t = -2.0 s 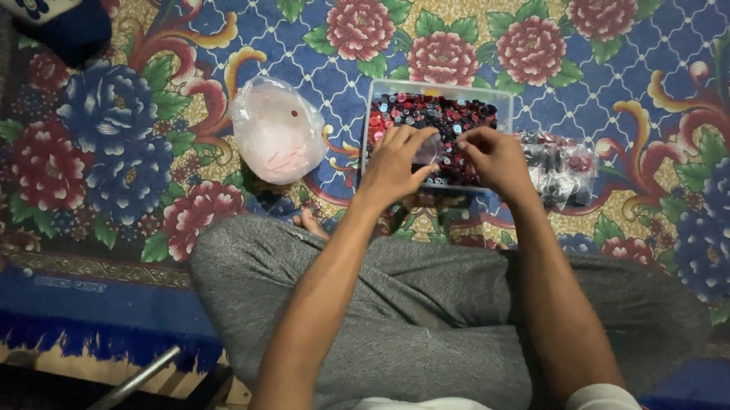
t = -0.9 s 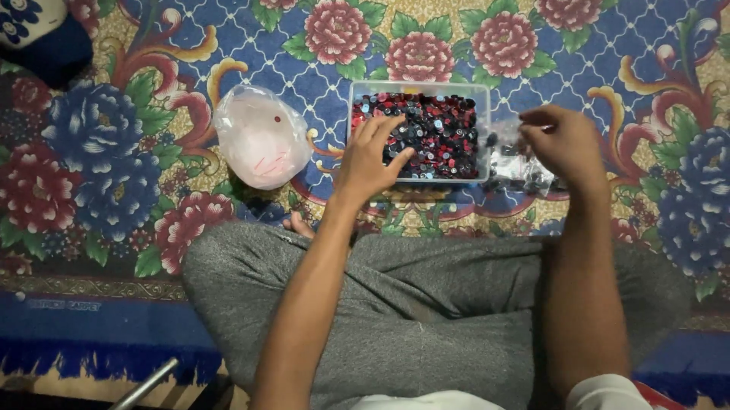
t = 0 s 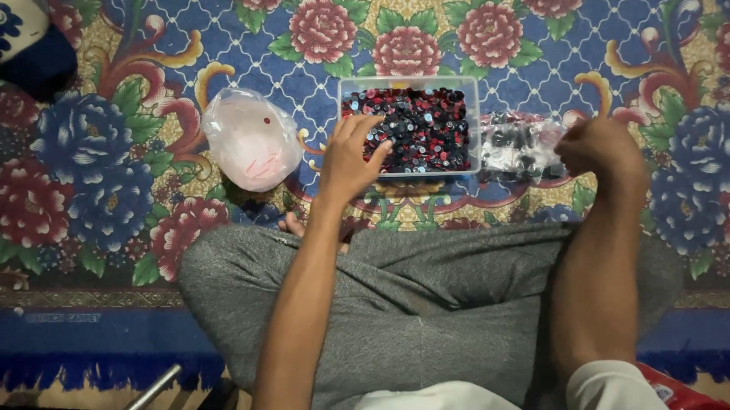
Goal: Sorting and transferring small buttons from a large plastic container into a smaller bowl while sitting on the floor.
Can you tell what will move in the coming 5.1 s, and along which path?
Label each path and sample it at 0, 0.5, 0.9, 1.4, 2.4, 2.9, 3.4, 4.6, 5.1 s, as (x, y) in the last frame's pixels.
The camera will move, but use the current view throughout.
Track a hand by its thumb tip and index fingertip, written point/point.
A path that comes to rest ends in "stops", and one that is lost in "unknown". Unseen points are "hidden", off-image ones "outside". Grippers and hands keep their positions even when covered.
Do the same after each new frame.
small clear zip bag of buttons: (547, 148) (527, 144) hidden hidden hidden hidden hidden hidden hidden
left hand: (389, 144)/(384, 118) (342, 120)/(338, 101) (291, 151)/(289, 146) (277, 154)/(274, 127) (241, 117)/(245, 105) (288, 141)/(276, 122) (263, 152)/(249, 126) (417, 153)/(406, 138) (398, 147)/(397, 149)
right hand: (568, 152)/(562, 157) (533, 146)/(534, 125) (527, 149)/(525, 136) (510, 132)/(500, 125) (476, 134)/(464, 126) (462, 134)/(457, 129) (457, 143)/(451, 132) (417, 139)/(416, 136) (410, 150)/(419, 149)

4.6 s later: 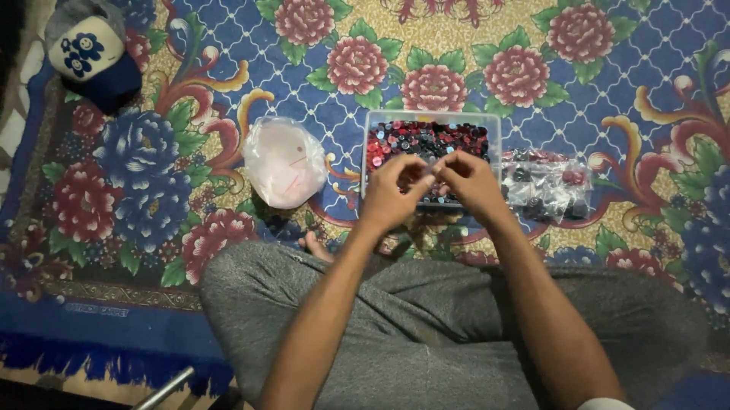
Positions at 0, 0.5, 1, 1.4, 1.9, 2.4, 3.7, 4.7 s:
small clear zip bag: (427, 173) (426, 176) (427, 166) (432, 181) (436, 190) (420, 171) (407, 168) (412, 169)
left hand: (436, 184)/(425, 169) (418, 177)/(417, 178) (424, 175)/(423, 175) (430, 198)/(442, 154) (429, 201)/(440, 174) (423, 183)/(425, 156) (412, 182)/(412, 154) (417, 186)/(415, 154)
right hand: (436, 171)/(436, 167) (430, 181)/(438, 179) (431, 176)/(435, 170) (431, 178)/(426, 167) (432, 193)/(430, 186) (450, 167)/(453, 166) (433, 176)/(432, 169) (439, 185)/(430, 168)

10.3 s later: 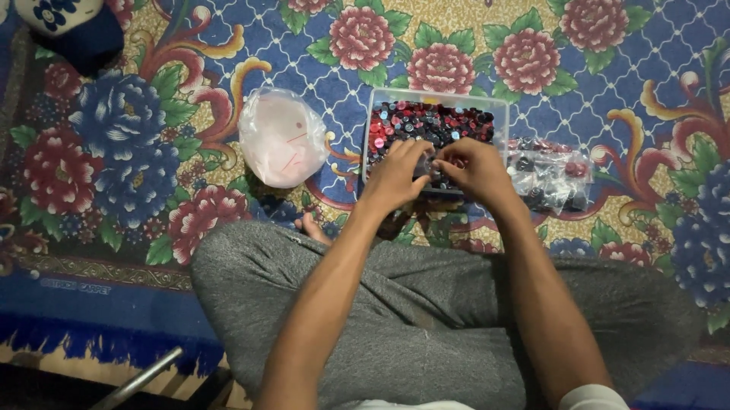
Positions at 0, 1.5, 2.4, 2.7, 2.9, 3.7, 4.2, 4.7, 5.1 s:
small clear zip bag: (424, 165) (425, 163) (418, 155) (423, 161) (423, 163) (416, 153) (417, 154) (425, 163) (420, 155)
left hand: (426, 182)/(433, 150) (427, 181)/(433, 148) (424, 172)/(422, 142) (424, 176)/(428, 145) (422, 179)/(429, 146) (424, 170)/(421, 138) (423, 171)/(420, 139) (427, 179)/(432, 147) (425, 172)/(424, 141)
right hand: (437, 170)/(437, 163) (434, 167)/(434, 160) (444, 169)/(443, 162) (436, 167)/(434, 161) (433, 169)/(431, 165) (436, 170)/(430, 158) (436, 170)/(438, 165) (437, 164)/(434, 158) (442, 156)/(440, 142)

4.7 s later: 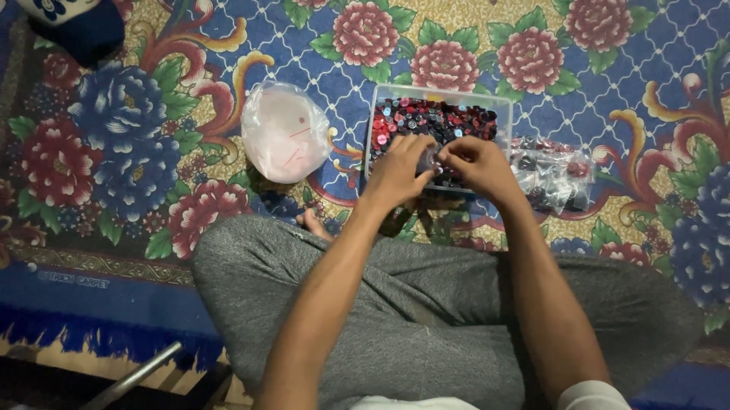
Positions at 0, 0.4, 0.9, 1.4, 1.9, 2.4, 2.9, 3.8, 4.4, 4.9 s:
right hand: (441, 161)/(438, 155) (445, 153)/(443, 139) (441, 164)/(436, 152) (444, 157)/(443, 150) (442, 155)/(440, 151) (449, 168)/(440, 154) (449, 165)/(443, 158) (448, 154)/(447, 151) (446, 174)/(438, 165) (451, 166)/(446, 157)

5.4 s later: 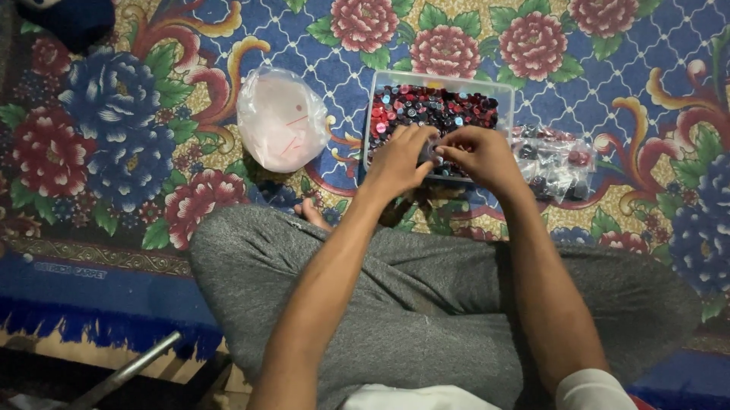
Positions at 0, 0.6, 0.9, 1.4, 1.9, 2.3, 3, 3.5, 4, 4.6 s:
right hand: (438, 156)/(436, 149) (442, 152)/(438, 145) (467, 153)/(462, 145) (459, 163)/(458, 157) (453, 162)/(457, 158) (459, 158)/(457, 150) (455, 151)/(451, 145) (460, 140)/(456, 136) (459, 160)/(460, 151) (451, 149)/(447, 144)

